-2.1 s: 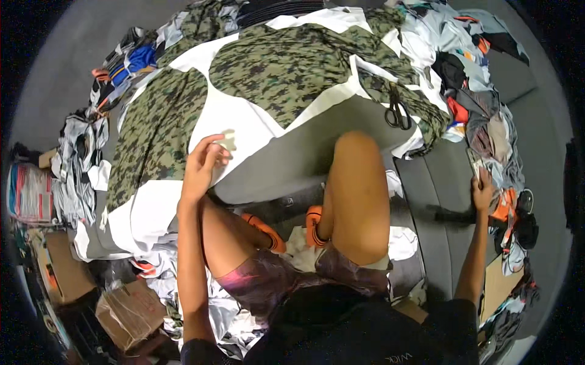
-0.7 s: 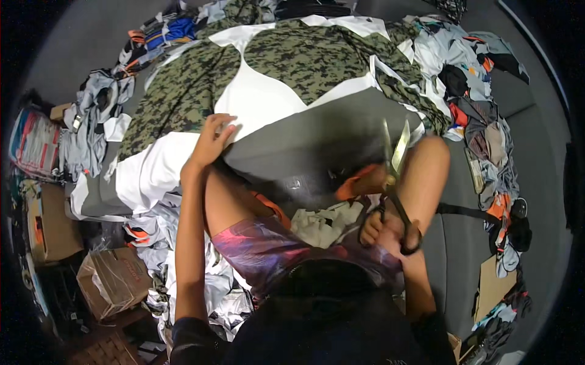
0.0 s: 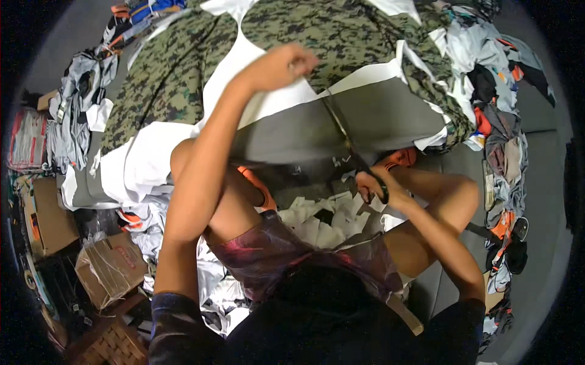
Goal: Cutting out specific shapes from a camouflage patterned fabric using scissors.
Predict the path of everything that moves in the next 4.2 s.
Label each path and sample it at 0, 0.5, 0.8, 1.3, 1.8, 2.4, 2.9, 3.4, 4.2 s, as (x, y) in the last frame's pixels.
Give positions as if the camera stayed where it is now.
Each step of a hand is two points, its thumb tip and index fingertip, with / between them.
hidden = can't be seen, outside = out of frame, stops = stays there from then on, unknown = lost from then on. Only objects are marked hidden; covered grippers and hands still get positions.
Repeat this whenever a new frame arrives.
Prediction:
large black-handled scissors: (352, 151) (337, 126) (344, 120) (350, 122) (350, 122) (346, 119) (348, 124) (347, 126) (348, 131)
camouflage and white fabric sheet: (279, 41) (278, 60) (282, 57) (286, 61) stops
left hand: (308, 60)/(315, 59) (295, 76)/(299, 61) (300, 93)/(309, 70) (304, 103)/(317, 80) stops
right hand: (358, 175)/(366, 193) (349, 170)/(361, 182) (353, 169)/(370, 178) (349, 170)/(369, 177) (349, 170)/(369, 177) (352, 168)/(374, 177) (350, 170)/(371, 181) (350, 172)/(370, 184) (346, 177)/(369, 188)

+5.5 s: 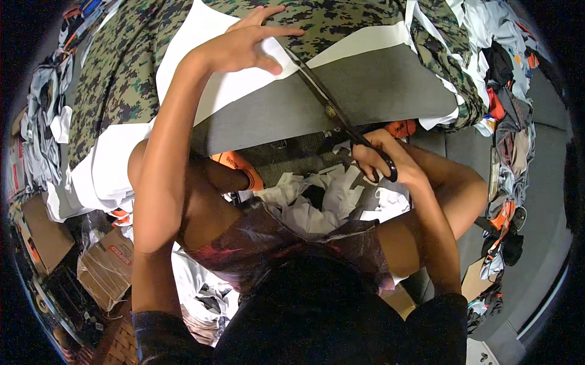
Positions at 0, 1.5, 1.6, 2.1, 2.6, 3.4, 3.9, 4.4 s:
large black-handled scissors: (337, 115) hidden (327, 116) (329, 118) (327, 106) (324, 100) stops

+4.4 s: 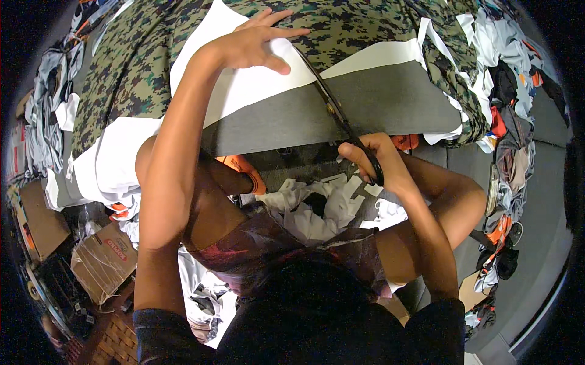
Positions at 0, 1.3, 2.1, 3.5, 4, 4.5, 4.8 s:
large black-handled scissors: (337, 111) (333, 92) (337, 95) (334, 88) stops
right hand: (340, 151)/(365, 173) (341, 130)/(368, 152) (344, 129)/(369, 154) (347, 124)/(374, 147) (346, 120)/(374, 145) (346, 119)/(377, 145) (347, 120)/(379, 145)

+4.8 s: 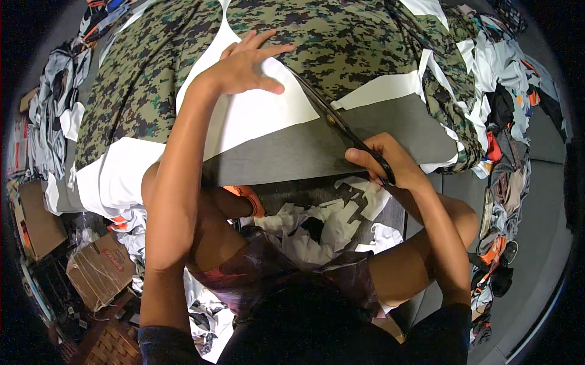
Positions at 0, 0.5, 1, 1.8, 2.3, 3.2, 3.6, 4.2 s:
large black-handled scissors: (337, 122) (338, 123) (337, 112) (336, 107) (336, 107) (336, 102) stops
left hand: (283, 92)/(289, 48) (284, 92)/(290, 49) (268, 71)/(274, 41) (278, 81)/(282, 46) stops
right hand: (347, 156)/(376, 179) (349, 160)/(375, 180) (353, 146)/(379, 164) (355, 141)/(378, 157) (351, 140)/(380, 158) (353, 135)/(382, 154) (356, 137)/(385, 154) (360, 133)/(389, 149)

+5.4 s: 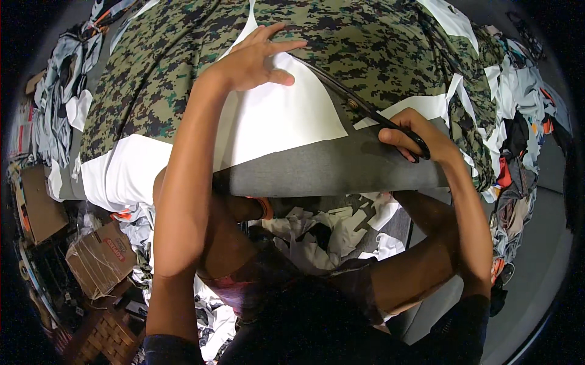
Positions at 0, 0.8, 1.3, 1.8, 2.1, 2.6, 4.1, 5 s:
large black-handled scissors: (360, 104) (373, 111) (355, 96) (352, 96) (351, 95) (353, 95) (352, 97) (346, 92)
right hand: (378, 136)/(406, 152) (391, 149)/(415, 161) (374, 131)/(402, 147) unknown

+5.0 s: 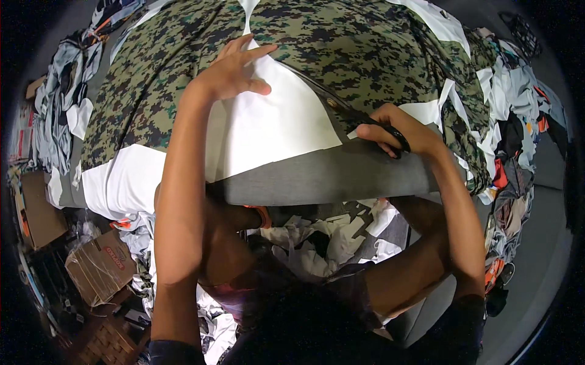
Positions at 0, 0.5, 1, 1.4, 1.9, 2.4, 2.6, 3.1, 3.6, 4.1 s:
large black-handled scissors: (340, 103) (341, 106) (342, 108) (337, 105) (331, 99) (330, 100) (329, 100) (325, 99) stops
right hand: (359, 132)/(388, 151) (359, 131)/(386, 152) (360, 141)/(389, 156) (355, 136)/(383, 151) (348, 129)/(369, 142) (351, 125)/(368, 142) (347, 129)/(369, 144) (340, 127)/(361, 142) stops

